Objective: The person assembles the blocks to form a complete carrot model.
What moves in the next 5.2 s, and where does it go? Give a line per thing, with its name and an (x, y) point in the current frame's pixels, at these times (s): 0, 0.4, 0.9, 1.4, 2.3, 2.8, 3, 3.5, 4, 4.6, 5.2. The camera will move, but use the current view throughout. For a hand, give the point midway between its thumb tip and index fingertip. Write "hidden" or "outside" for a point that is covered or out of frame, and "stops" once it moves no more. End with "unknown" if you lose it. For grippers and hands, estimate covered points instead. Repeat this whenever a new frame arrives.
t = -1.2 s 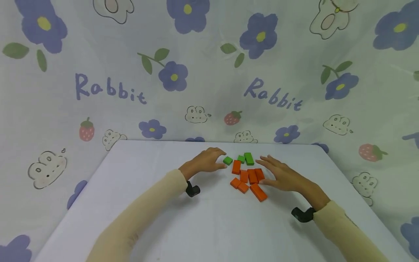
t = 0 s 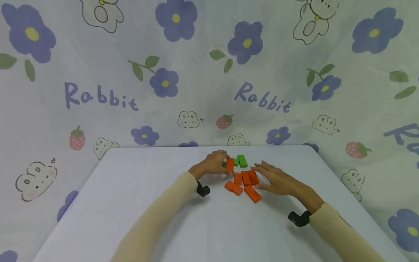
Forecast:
orange rectangular block: (230, 164) (208, 161) (183, 176) (186, 183) stops
orange rectangular block: (253, 194) (253, 194) (251, 194) (251, 193) (252, 195) (253, 193) (253, 192) (238, 177) (208, 176) (195, 181) (196, 184)
left hand: (226, 167) (205, 163) (181, 178) (184, 185) stops
right hand: (250, 180) (251, 191) (250, 199) (249, 198) (251, 198) (251, 197) (251, 195) (236, 181) (205, 179) (192, 183) (192, 186)

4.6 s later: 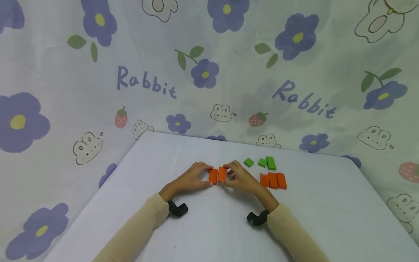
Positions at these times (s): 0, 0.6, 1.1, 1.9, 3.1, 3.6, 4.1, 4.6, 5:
orange rectangular block: (273, 180) (273, 180) (273, 180) (273, 180) (273, 180) (273, 179) (273, 178) (274, 168) (254, 165)
right hand: (219, 177) (218, 179) (218, 180) (219, 178) (271, 182) (270, 182) (269, 181) (271, 171) (250, 167)

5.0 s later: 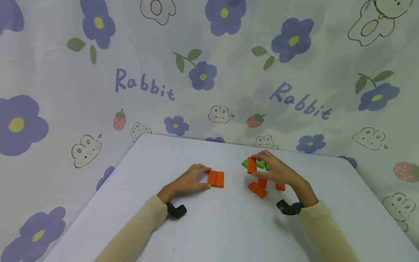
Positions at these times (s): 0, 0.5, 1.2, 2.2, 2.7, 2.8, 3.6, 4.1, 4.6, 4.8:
orange rectangular block: (252, 165) (235, 174) (229, 180) stops
right hand: (248, 168) (230, 177) (224, 184) (224, 182) (224, 182) (225, 182) (258, 187) (261, 197) stops

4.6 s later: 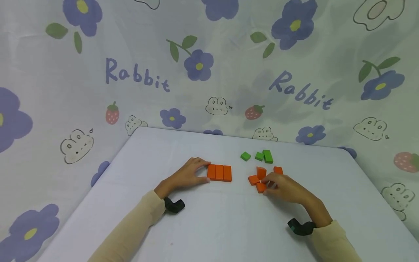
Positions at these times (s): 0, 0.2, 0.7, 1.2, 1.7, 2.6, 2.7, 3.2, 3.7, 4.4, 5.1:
small orange square block: (261, 187) (261, 186) (238, 182) (218, 183) stops
small orange square block: (253, 180) (253, 180) (253, 180) (253, 180) (253, 180) (253, 180) (253, 180) (253, 180) (253, 180) (252, 178) (230, 179)
right hand: (261, 191) (260, 190) (236, 185) (215, 185) (214, 186) (213, 187) (214, 183) (247, 178) (250, 182) (250, 180) (229, 182)

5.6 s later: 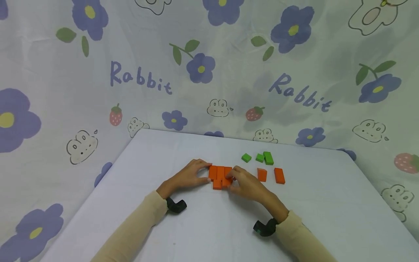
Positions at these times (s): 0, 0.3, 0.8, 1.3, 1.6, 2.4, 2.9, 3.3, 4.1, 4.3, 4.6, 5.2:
orange rectangular block: (280, 175) (280, 175) (280, 175) (280, 175) (280, 175) (279, 174) (280, 176) (282, 174) (247, 176) (239, 180) (226, 184) (220, 192)
right hand: (223, 186) (223, 187) (222, 188) (222, 189) (228, 185) (278, 180) (283, 182) (284, 179) (249, 182) (239, 185) (228, 188) (221, 195)

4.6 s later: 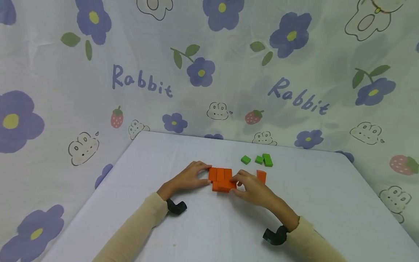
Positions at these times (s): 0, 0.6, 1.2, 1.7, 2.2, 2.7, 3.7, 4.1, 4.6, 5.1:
orange rectangular block: (227, 186) (221, 193) stops
right hand: (228, 190) (221, 196) (220, 198) (222, 198) (222, 198) (222, 197) (234, 180) (265, 156) (263, 166) (256, 176)

